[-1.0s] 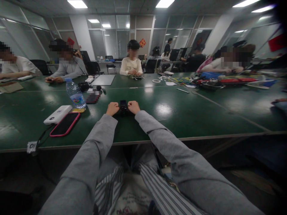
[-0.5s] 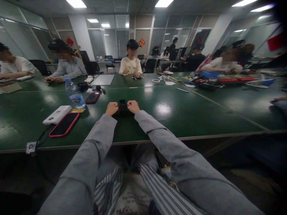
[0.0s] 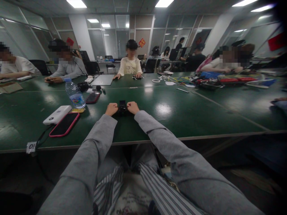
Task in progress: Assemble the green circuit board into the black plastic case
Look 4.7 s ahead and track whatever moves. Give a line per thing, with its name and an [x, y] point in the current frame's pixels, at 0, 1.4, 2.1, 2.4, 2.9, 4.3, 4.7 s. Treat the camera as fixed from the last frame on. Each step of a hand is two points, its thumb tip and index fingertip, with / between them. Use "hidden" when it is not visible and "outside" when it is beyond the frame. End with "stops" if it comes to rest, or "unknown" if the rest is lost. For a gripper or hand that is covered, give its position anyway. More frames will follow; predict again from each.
black plastic case: [123, 107] [123, 107] [123, 106] [130, 92] [132, 98] [132, 102] [131, 101]
right hand: [130, 108]/[129, 108] [129, 101]/[129, 102] [121, 110]/[121, 102] [130, 96]/[134, 86] [131, 101]/[135, 94] [132, 99]/[135, 96] [134, 100]/[135, 98]

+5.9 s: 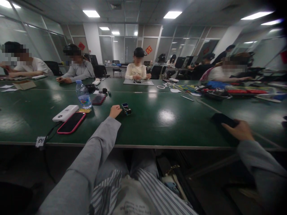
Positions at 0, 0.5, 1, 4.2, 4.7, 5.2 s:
black plastic case: hidden [226, 122] [226, 122] hidden [136, 109] [128, 111]
green circuit board with small screen: [126, 109] [126, 109] [129, 108] hidden [136, 106] [127, 109]

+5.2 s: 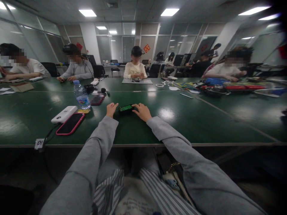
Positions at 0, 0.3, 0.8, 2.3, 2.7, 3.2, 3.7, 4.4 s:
black plastic case: [126, 110] [141, 103] [129, 111] [129, 108] stops
green circuit board with small screen: [126, 108] [141, 100] hidden [129, 105] [129, 105] [128, 107] [129, 107] hidden
left hand: [118, 104]/[112, 108] [118, 104]/[112, 108] [118, 104]/[112, 107] [119, 105]/[113, 108] [120, 104]/[116, 107] [124, 106]/[122, 104] [124, 106]/[122, 104] [125, 109]/[123, 104]
right hand: [134, 110]/[134, 106] [142, 105]/[143, 105] [127, 114]/[128, 110] [133, 111]/[136, 106] stops

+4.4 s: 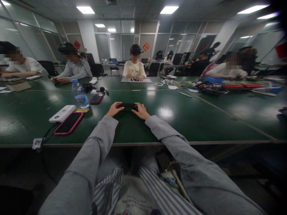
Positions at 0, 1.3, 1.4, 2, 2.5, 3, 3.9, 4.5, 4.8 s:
black plastic case: [127, 107] [127, 106] [128, 106] [128, 107] [128, 107] [127, 107] [132, 100] [137, 104] [137, 104]
left hand: [124, 108]/[122, 103] [125, 109]/[122, 101] [125, 109]/[122, 101] [125, 108]/[123, 103] [125, 108]/[123, 103] [125, 110]/[123, 103] [121, 101]/[122, 102] [124, 109]/[122, 103] [124, 109]/[122, 103]
right hand: [132, 110]/[134, 104] [133, 111]/[134, 104] [133, 111]/[134, 104] [134, 111]/[134, 104] [134, 111]/[134, 104] [130, 113]/[132, 104] [135, 105]/[138, 99] [139, 107]/[143, 102] [139, 107]/[142, 102]

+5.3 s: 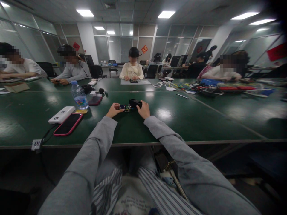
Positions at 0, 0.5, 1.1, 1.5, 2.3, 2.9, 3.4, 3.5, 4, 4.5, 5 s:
right hand: [138, 105]/[141, 100] [133, 106]/[135, 101] [134, 105]/[135, 105] [137, 102]/[136, 105] [134, 104]/[136, 106] [132, 107]/[136, 105] [135, 105]/[137, 104] [136, 104]/[138, 104] [138, 104]/[139, 106] [135, 105]/[138, 104] [134, 107]/[137, 104]

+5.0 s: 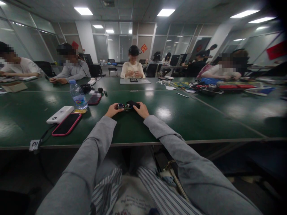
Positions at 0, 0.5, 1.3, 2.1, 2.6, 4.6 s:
green circuit board with small screen: [123, 107] [123, 106] [123, 106] [123, 106] [123, 106] [216, 113]
left hand: [124, 109]/[122, 105] [123, 109]/[120, 103] [123, 110]/[119, 102] [123, 110]/[119, 103] [121, 108]/[118, 102] [117, 101]/[122, 104]
right hand: [134, 106]/[137, 103] [139, 102]/[139, 103] [138, 108]/[140, 102] [140, 108]/[139, 102] [136, 105]/[140, 97] unknown

